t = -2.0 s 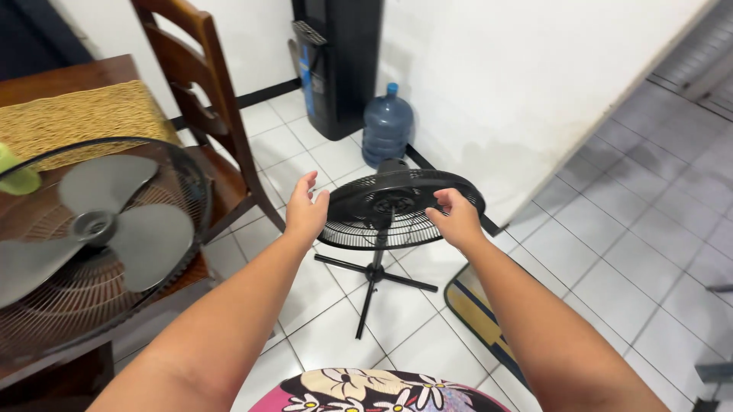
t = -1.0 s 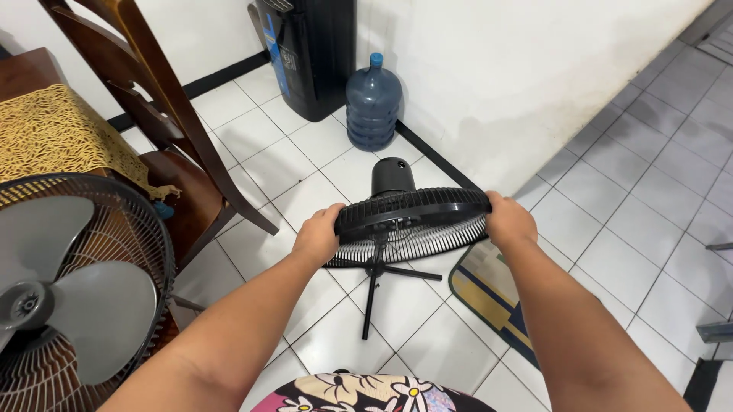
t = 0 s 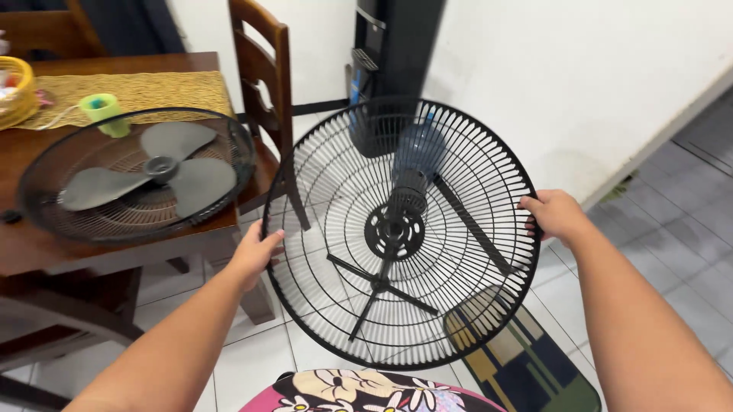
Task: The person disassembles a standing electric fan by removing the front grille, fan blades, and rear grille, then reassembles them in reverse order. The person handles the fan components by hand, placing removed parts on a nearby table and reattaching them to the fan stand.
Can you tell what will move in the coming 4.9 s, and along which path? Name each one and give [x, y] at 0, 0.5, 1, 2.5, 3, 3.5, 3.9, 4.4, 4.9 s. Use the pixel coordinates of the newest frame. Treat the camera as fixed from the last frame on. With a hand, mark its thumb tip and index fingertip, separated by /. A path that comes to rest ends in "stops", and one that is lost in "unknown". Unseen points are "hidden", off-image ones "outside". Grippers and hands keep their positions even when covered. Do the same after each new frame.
black rear fan grille: [397, 232] [293, 186] [194, 163] [163, 178] [163, 178] [163, 178] [163, 178] [163, 178] [183, 177]
left hand: [281, 234]/[274, 221] [135, 220]/[139, 199] [46, 208]/[56, 190] [49, 221]/[23, 204] [48, 245]/[23, 221] [43, 275]/[15, 251] [45, 244]/[20, 219] [57, 179]/[39, 160] [76, 175]/[58, 156]
right hand: [524, 201]/[520, 212] [426, 164]/[423, 180] [322, 155]/[319, 167] [291, 193]/[302, 194] [335, 200]/[342, 194] [339, 206]/[343, 197] [309, 187]/[314, 180] [253, 154]/[266, 150] [273, 159]/[292, 149]

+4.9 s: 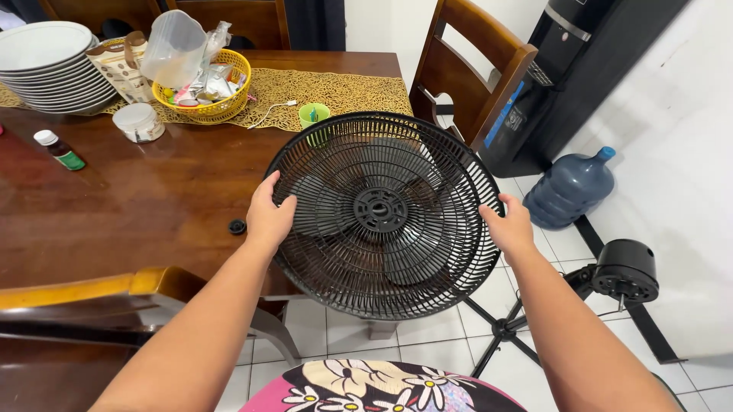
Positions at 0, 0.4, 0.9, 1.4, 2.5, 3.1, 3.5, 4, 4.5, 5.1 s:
black rear fan grille: [383, 213] [386, 214] [403, 190] [545, 207] [690, 325] [679, 320] [662, 313] [642, 295] [634, 299] [624, 297]
left hand: [292, 199]/[276, 173] [287, 205]/[271, 182] [291, 184]/[277, 164] [390, 199]/[367, 165] [523, 273]/[502, 248] [562, 251]/[563, 224] [547, 256]/[548, 247] [538, 260]/[538, 243] [541, 256]/[540, 245] [536, 248]/[536, 242]
right hand: [483, 209]/[500, 197] [496, 229]/[496, 219] [528, 212]/[528, 200] [732, 262]/outside outside outside outside [720, 288]/[707, 271] [730, 323]/outside outside

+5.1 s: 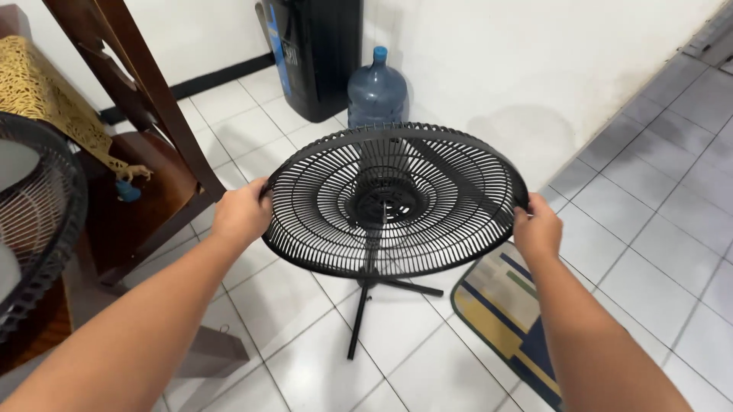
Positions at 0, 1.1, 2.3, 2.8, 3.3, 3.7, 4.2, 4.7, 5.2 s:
black rear fan grille: [391, 201] [402, 168] [399, 165] [394, 166] [393, 166] [396, 157] [394, 154] stops
left hand: [267, 195]/[272, 186] [271, 152]/[264, 149] [275, 154]/[277, 139] [274, 151]/[275, 136] [273, 151]/[274, 136] [275, 139]/[277, 126] [276, 129]/[279, 116] [269, 128]/[271, 113] [268, 129]/[265, 116]
right hand: [519, 210]/[523, 197] [538, 161]/[539, 155] [438, 174]/[450, 162] [386, 183]/[389, 176] [388, 180]/[393, 165] [388, 179]/[398, 159] [394, 169]/[408, 147] [399, 173]/[405, 154] [393, 173]/[404, 153]

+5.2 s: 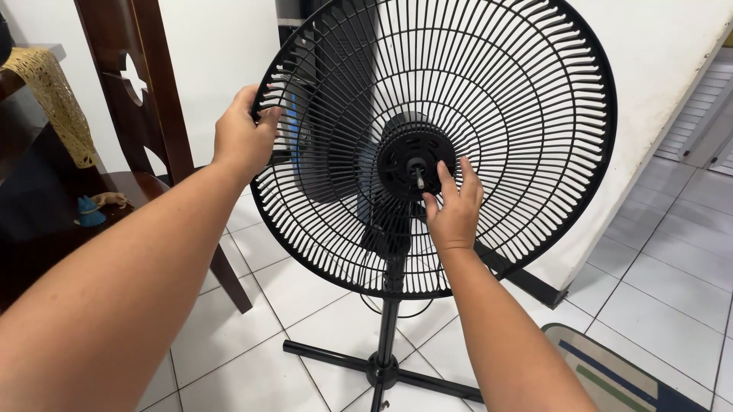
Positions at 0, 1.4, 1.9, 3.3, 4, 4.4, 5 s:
black rear fan grille: [428, 147] [428, 160] [425, 157] [434, 91] stops
left hand: [276, 114]/[274, 103] [278, 145]/[257, 119] [276, 145]/[261, 121] [291, 106]/[233, 33] outside unknown
right hand: [425, 196]/[440, 165] [445, 212]/[455, 168] [428, 215]/[434, 158] [420, 153]/[440, 98] outside unknown

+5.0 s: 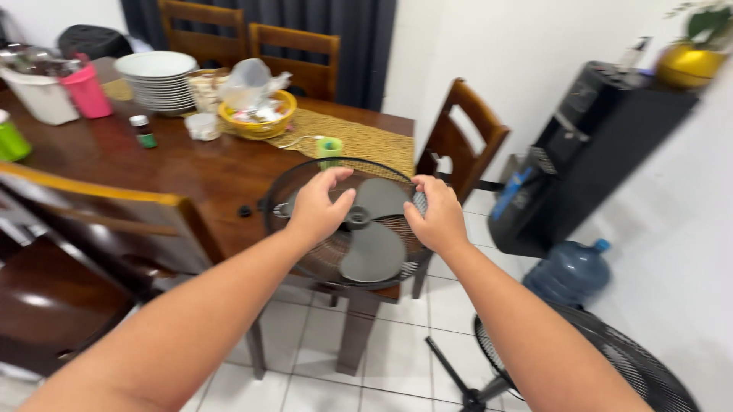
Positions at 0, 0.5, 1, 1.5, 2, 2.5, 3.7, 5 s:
black rear fan grille: [596, 364] [596, 364] [596, 364] [596, 364] [596, 364] [596, 364] [598, 364] [591, 346]
black plastic locking ring nut: [262, 206] [262, 206] [262, 215] [269, 192] [278, 166] [408, 205] [603, 396] [582, 366]
left hand: [351, 193]/[348, 172] [249, 158]/[249, 139] [223, 169]/[226, 156] [221, 177]/[225, 165] [225, 170]/[228, 157] [351, 204]/[358, 188] [544, 322]/[562, 298] [555, 343]/[595, 346]
right hand: [408, 206]/[415, 181] [285, 184]/[289, 167] [271, 218]/[272, 209] [267, 222]/[263, 213] [281, 181]/[283, 159] [401, 221]/[413, 191] [586, 396]/[618, 387] [570, 363]/[596, 360]

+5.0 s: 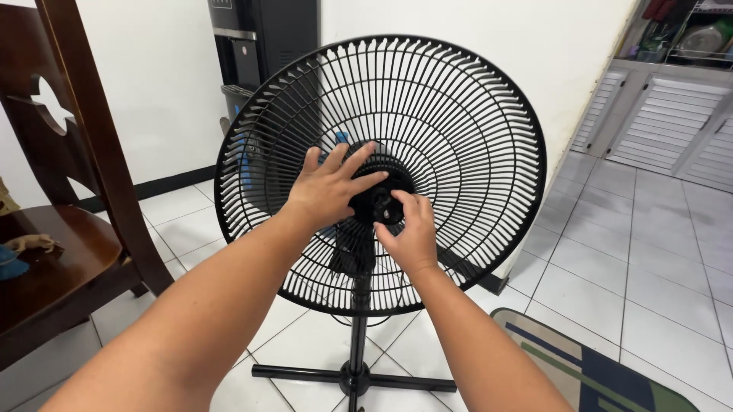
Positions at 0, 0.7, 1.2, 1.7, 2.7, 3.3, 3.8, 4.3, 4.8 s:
left hand: [349, 216]/[382, 175] [358, 222]/[383, 175] [357, 225]/[382, 175] [356, 227]/[381, 177] [362, 224]/[378, 174] stops
right hand: [379, 224]/[395, 193] [374, 213]/[395, 184] [377, 217]/[387, 185] [370, 215]/[403, 196] [375, 211]/[406, 196] [379, 218]/[395, 185] [375, 214]/[397, 185] stops

